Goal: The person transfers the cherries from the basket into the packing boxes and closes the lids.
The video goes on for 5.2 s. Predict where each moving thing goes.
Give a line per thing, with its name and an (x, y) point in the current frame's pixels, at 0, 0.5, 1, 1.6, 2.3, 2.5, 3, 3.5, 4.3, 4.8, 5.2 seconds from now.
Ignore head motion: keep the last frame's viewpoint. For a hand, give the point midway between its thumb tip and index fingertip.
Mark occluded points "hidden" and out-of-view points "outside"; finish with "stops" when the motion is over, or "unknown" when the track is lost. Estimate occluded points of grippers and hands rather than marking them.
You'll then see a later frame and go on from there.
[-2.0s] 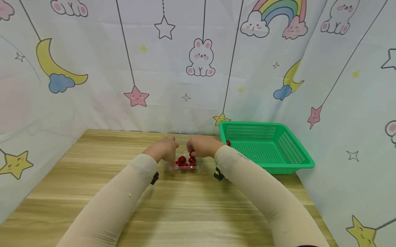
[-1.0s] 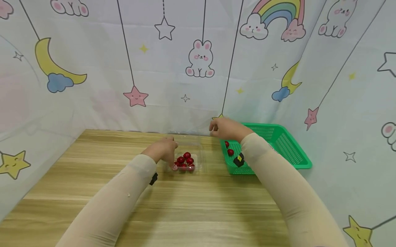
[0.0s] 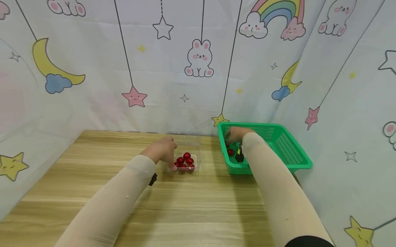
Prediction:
red cherry: (227, 145) (228, 140) (229, 134) (221, 126) (192, 150) (192, 150) (195, 156) stops
right hand: (221, 141) (221, 143) (224, 135) (215, 127) (188, 152) (186, 154) (187, 151) (210, 132) (225, 148) (229, 155) (227, 146)

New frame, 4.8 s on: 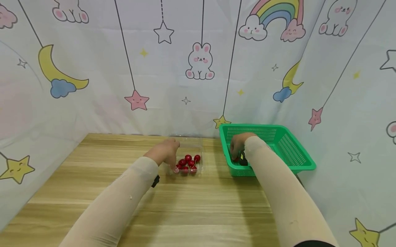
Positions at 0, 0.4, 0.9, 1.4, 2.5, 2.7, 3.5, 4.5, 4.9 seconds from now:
red cherry: (235, 158) (234, 148) (212, 144) (193, 160) hidden hidden hidden hidden hidden
left hand: (176, 157) (176, 157) (176, 157) (176, 157) (176, 154) (171, 147) (164, 148) (163, 136) (161, 135)
right hand: (230, 157) (228, 148) (206, 142) (191, 159) (193, 140) (196, 139) (196, 144) (199, 143) (202, 140)

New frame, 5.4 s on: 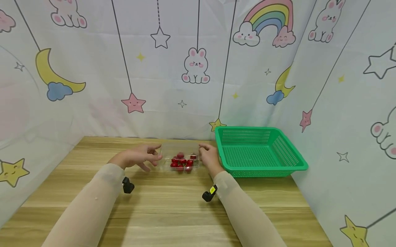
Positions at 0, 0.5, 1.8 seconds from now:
right hand: (197, 146) (196, 149) (194, 154)

